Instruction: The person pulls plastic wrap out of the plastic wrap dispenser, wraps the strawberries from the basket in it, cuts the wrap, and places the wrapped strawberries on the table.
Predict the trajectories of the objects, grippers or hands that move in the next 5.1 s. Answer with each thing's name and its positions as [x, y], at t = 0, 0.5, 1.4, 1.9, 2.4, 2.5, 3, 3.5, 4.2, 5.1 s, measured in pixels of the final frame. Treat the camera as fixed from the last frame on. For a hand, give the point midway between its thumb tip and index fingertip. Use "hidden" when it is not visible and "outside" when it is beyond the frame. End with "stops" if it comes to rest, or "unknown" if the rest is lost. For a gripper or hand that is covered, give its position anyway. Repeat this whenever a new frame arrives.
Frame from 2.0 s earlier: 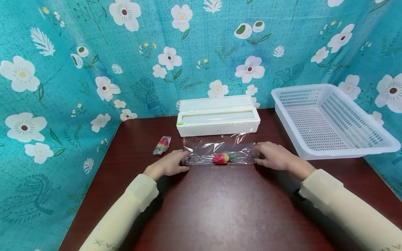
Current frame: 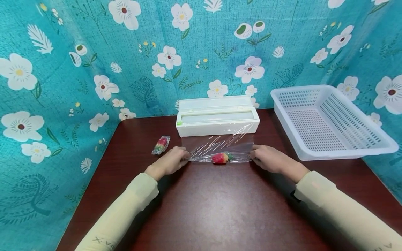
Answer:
red strawberry with green leaves: [220, 159] [220, 158] [220, 157] [220, 155] [219, 155] [220, 154] [219, 152] [219, 151] stops
left hand: [192, 162] [192, 160] [191, 158] [190, 157] [190, 155] [190, 155] [191, 152] [192, 152] [192, 151] [192, 147]
right hand: [258, 162] [258, 160] [260, 158] [259, 154] [260, 153] [260, 152] [259, 151] [259, 150] [258, 149] [256, 142]

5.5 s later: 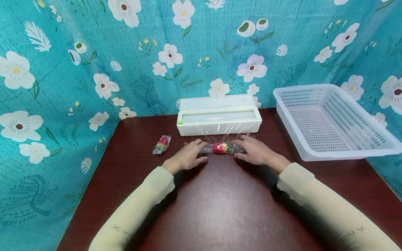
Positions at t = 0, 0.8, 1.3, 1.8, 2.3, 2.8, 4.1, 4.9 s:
clear plastic wrap sheet: [221, 144] [221, 144] [221, 145] [220, 145] [220, 145] [220, 145] [198, 140] [198, 140]
left hand: [211, 152] [204, 153] [197, 153] [194, 153] [193, 155] [191, 153] [187, 121] [186, 124]
right hand: [237, 149] [246, 151] [253, 151] [253, 151] [254, 152] [253, 149] [194, 121] [182, 124]

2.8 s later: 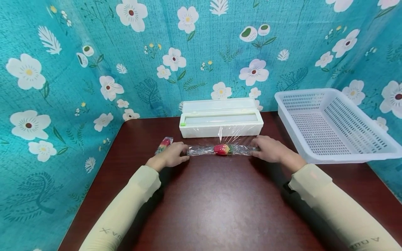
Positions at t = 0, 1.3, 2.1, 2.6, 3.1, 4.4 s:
clear plastic wrap sheet: [222, 146] [201, 141] stops
left hand: [193, 155] [190, 123] stops
right hand: [254, 151] [196, 123] [184, 125] [189, 126] [196, 125] [261, 121]

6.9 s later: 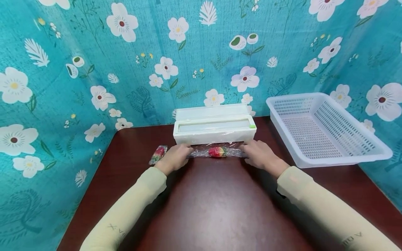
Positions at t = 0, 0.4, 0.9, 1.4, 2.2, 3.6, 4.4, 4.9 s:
red strawberry with green leaves: [217, 152] [217, 153] [220, 163] [221, 168] [220, 167] [219, 162] stops
clear plastic wrap sheet: [217, 150] [217, 150] [219, 156] [221, 161] stops
left hand: [193, 156] [193, 156] [190, 165] [190, 170] [190, 167] [195, 165] [194, 167] [192, 167]
right hand: [246, 155] [251, 156] [258, 166] [261, 169] [263, 167] [253, 164] stops

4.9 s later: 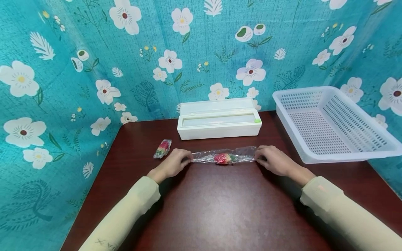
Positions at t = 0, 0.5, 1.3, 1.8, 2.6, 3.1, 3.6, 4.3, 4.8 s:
clear plastic wrap sheet: [223, 156] [223, 159] [222, 156] [222, 156] [222, 155] [221, 156] [216, 156] [216, 155] [215, 152]
left hand: [195, 161] [194, 160] [194, 158] [196, 154] [203, 159] [201, 158] [213, 156] [215, 155] [215, 152]
right hand: [260, 161] [261, 158] [259, 155] [257, 149] [248, 157] [249, 154] [226, 157] [226, 157] [224, 154]

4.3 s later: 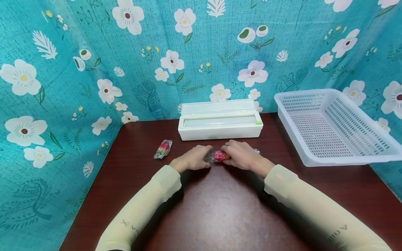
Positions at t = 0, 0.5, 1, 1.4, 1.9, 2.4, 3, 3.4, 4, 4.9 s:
red strawberry with green leaves: [220, 156] [220, 153] [218, 151] [218, 151] [216, 151] [219, 154] [218, 153] [219, 154] [219, 154] [208, 147]
clear plastic wrap sheet: [217, 156] [216, 153] [215, 150] [215, 150] [215, 151] [217, 153] [217, 152] [218, 154] [218, 154] [217, 146]
left hand: [215, 156] [216, 154] [216, 148] [217, 148] [221, 147] [219, 146] [220, 150] [221, 155] [221, 155] [212, 148]
right hand: [227, 158] [225, 156] [222, 153] [221, 153] [220, 153] [224, 156] [223, 157] [223, 157] [222, 159] [236, 148]

